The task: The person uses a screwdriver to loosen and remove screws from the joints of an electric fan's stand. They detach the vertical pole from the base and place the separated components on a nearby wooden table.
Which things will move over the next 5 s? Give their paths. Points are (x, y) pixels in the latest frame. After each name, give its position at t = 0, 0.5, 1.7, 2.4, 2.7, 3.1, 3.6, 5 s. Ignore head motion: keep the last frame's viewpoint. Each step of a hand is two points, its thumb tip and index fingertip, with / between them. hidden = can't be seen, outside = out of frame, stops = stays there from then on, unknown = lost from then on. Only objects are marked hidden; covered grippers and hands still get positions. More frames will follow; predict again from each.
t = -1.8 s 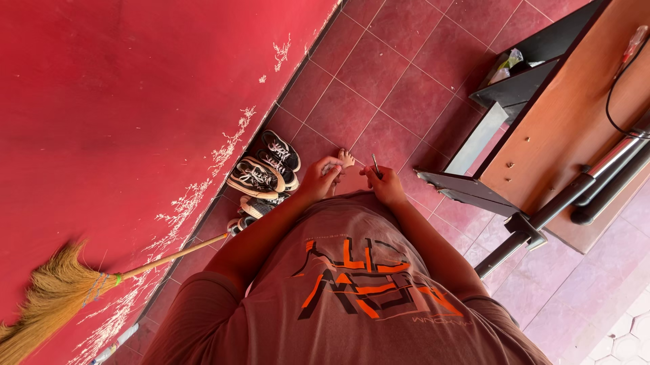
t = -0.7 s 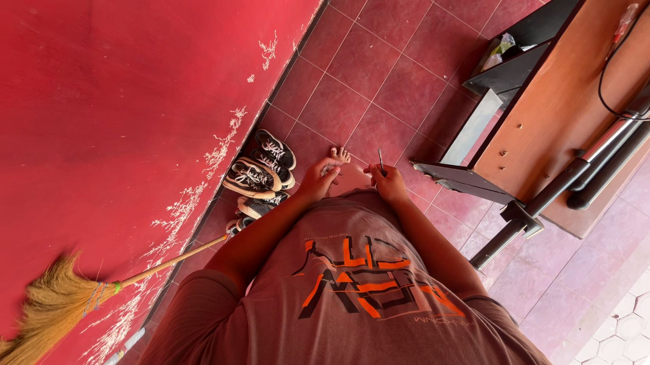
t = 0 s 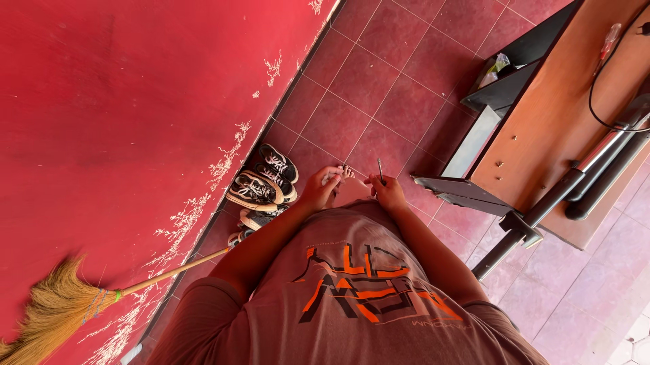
black-handled screwdriver: (381, 170) (381, 174) (394, 187) (393, 183) (388, 175) (387, 171) (399, 177) (501, 155)
left hand: (338, 177)/(342, 173) (337, 179)/(342, 175) (349, 197)/(353, 194) (348, 200)/(352, 198) (344, 192)/(348, 190) (343, 188)/(347, 185) (353, 186)/(356, 184) (500, 136)/(500, 139)
right hand: (372, 175)/(367, 183) (372, 176)/(367, 184) (384, 190)/(377, 198) (383, 184)/(375, 192) (379, 176)/(372, 185) (378, 172)/(371, 181) (390, 176)/(382, 184) (496, 150)/(481, 152)

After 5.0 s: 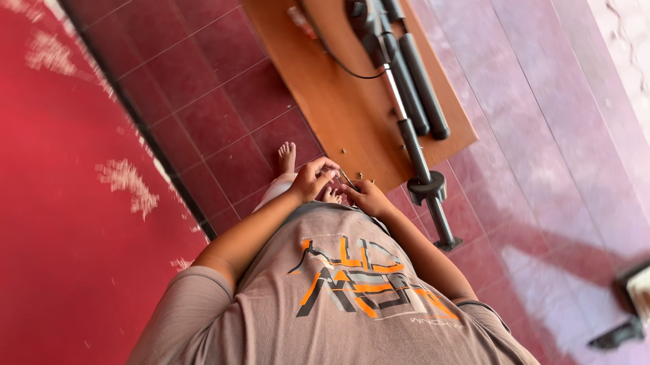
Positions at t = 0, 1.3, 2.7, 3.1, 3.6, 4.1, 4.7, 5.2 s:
gray pedestal fan with pole: (384, 56) (384, 56) outside (336, 4) outside outside outside outside
black-handled screwdriver: (350, 182) (344, 163) (399, 140) (398, 136) (399, 134) (388, 131) (384, 127) (381, 119)
left hand: (333, 173)/(337, 169) (328, 138)/(332, 140) outside outside outside outside outside outside
right hand: (342, 188)/(339, 195) (336, 159)/(326, 162) (403, 148)/(420, 133) (404, 149)/(415, 136) (408, 145)/(417, 138) (393, 141)/(409, 127) (391, 127)/(406, 118) (388, 118)/(401, 112)

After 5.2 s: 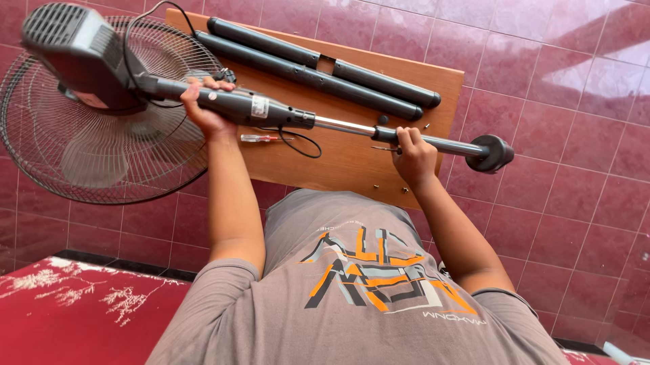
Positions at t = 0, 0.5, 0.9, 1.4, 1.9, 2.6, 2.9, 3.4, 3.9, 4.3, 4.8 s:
gray pedestal fan with pole: (203, 97) (207, 111) (213, 119) (216, 127) (216, 126) (220, 128) (222, 127) (226, 125) (216, 126) (221, 125) (221, 124)
black-handled screwdriver: (389, 149) (384, 152) (386, 153) (388, 154) (368, 159) (322, 164) (316, 165) (312, 165) (317, 154) (318, 158) (312, 154)
left hand: (192, 87)/(198, 87) (196, 105)/(208, 101) (195, 113)/(224, 95) (238, 117)/(236, 115) (277, 129)/(276, 121) (297, 136)/(300, 130) (297, 137)/(303, 132) (302, 147)/(303, 154) (301, 152)/(298, 127) (301, 144)/(299, 125) (303, 140)/(302, 126)
right hand: (393, 142)/(399, 131) (388, 142)/(392, 134) (391, 144)/(394, 135) (391, 147)/(396, 136) (369, 174)/(369, 161) (321, 170)/(320, 156) (315, 172)/(315, 157) (312, 176)/(313, 159) (318, 167)/(321, 163) (320, 165)/(331, 170) (321, 173)/(326, 175)

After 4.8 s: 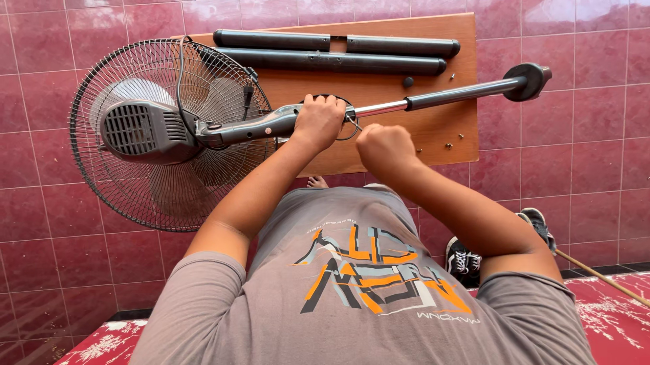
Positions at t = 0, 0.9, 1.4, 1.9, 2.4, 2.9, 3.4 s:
left hand: (340, 122)/(336, 108) (334, 117)/(335, 109) (335, 117)/(335, 110) (333, 118)/(334, 110) (353, 120)/(359, 98) (331, 128)/(328, 89) (330, 120)/(332, 109)
right hand: (373, 145)/(379, 145) (375, 144)/(378, 141) (361, 133)/(362, 117) (375, 150)/(379, 147) (355, 137)/(359, 123) (365, 135)/(379, 145) (373, 133)/(379, 134)

